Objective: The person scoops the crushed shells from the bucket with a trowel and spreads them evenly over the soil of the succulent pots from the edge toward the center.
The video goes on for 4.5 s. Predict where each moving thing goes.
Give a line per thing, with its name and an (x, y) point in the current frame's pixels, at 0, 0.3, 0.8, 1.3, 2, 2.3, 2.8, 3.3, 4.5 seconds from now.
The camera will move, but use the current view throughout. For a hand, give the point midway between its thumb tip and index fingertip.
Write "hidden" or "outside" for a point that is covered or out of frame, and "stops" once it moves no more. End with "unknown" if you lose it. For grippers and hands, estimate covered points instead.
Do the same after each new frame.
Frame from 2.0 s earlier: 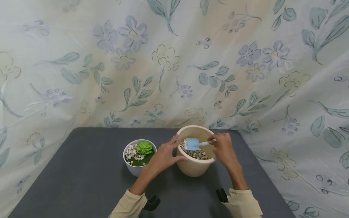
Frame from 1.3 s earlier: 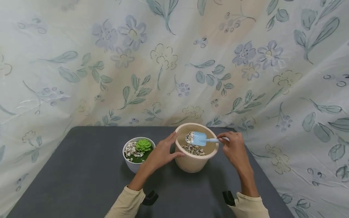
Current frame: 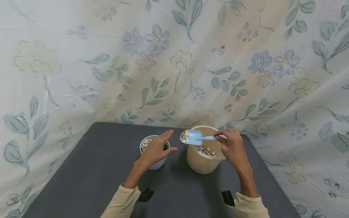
light blue trowel: (198, 137) (194, 137) (183, 136) (168, 138) (156, 137) (157, 135) (199, 129) (223, 139) (209, 150)
left hand: (176, 140) (172, 140) (163, 140) (152, 144) (147, 145) (146, 146) (148, 143) (183, 136) (197, 145)
right hand: (218, 137) (212, 135) (200, 134) (183, 135) (169, 134) (169, 135) (216, 131) (240, 140) (219, 148)

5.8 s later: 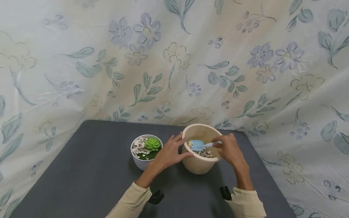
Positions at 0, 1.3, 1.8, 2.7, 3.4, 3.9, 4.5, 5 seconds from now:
light blue trowel: (201, 145) (215, 140) (208, 139) (191, 138) (181, 138) (174, 138) (162, 142) (155, 144)
left hand: (191, 147) (188, 143) (182, 142) (168, 140) (159, 139) (150, 138) (140, 140) (141, 147)
right hand: (215, 145) (233, 143) (226, 140) (208, 138) (197, 138) (190, 138) (178, 139) (168, 141)

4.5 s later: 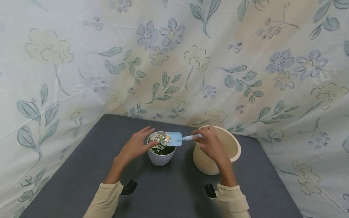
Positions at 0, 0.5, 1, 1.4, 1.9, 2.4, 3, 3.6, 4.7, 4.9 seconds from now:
light blue trowel: (178, 139) (171, 141) (168, 137) (169, 133) (190, 130) (221, 137) (231, 138) (225, 141) (215, 151) (215, 151)
left hand: (157, 136) (157, 143) (156, 142) (155, 142) (156, 140) (174, 136) (196, 139) (205, 142) stops
right hand: (193, 138) (184, 139) (180, 134) (182, 130) (208, 131) (242, 140) (249, 141) (241, 139) (224, 148) (222, 148)

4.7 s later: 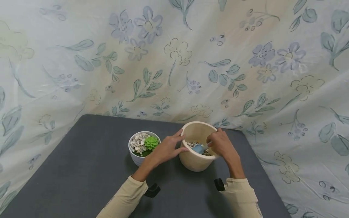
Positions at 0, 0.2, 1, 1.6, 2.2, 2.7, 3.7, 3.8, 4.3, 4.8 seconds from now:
light blue trowel: (201, 149) (200, 149) (200, 144) (208, 141) (211, 137) (205, 137) (191, 133) (190, 133) (185, 133) (182, 133)
left hand: (189, 143) (189, 142) (189, 144) (188, 143) (184, 138) (176, 139) (159, 135) (156, 135) (151, 135) (150, 135)
right hand: (209, 145) (208, 145) (215, 142) (225, 140) (229, 137) (223, 137) (209, 132) (207, 132) (202, 132) (199, 131)

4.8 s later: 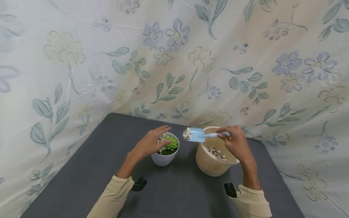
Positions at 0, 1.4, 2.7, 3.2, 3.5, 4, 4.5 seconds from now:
light blue trowel: (202, 135) (184, 137) (171, 139) (183, 135) (201, 136) (233, 141) (226, 146)
left hand: (172, 135) (164, 135) (160, 135) (161, 144) (159, 144) (190, 135) (210, 142)
right hand: (219, 134) (200, 134) (185, 134) (199, 131) (220, 135) (254, 141) (240, 142)

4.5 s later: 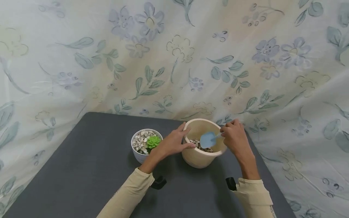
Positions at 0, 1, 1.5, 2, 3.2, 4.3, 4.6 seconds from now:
light blue trowel: (210, 139) (201, 145) (200, 143) (210, 139) (213, 131) (201, 132) (198, 132)
left hand: (194, 137) (194, 140) (194, 140) (195, 140) (185, 137) (175, 137) (172, 137)
right hand: (223, 133) (209, 141) (212, 139) (226, 136) (231, 131) (219, 131) (215, 131)

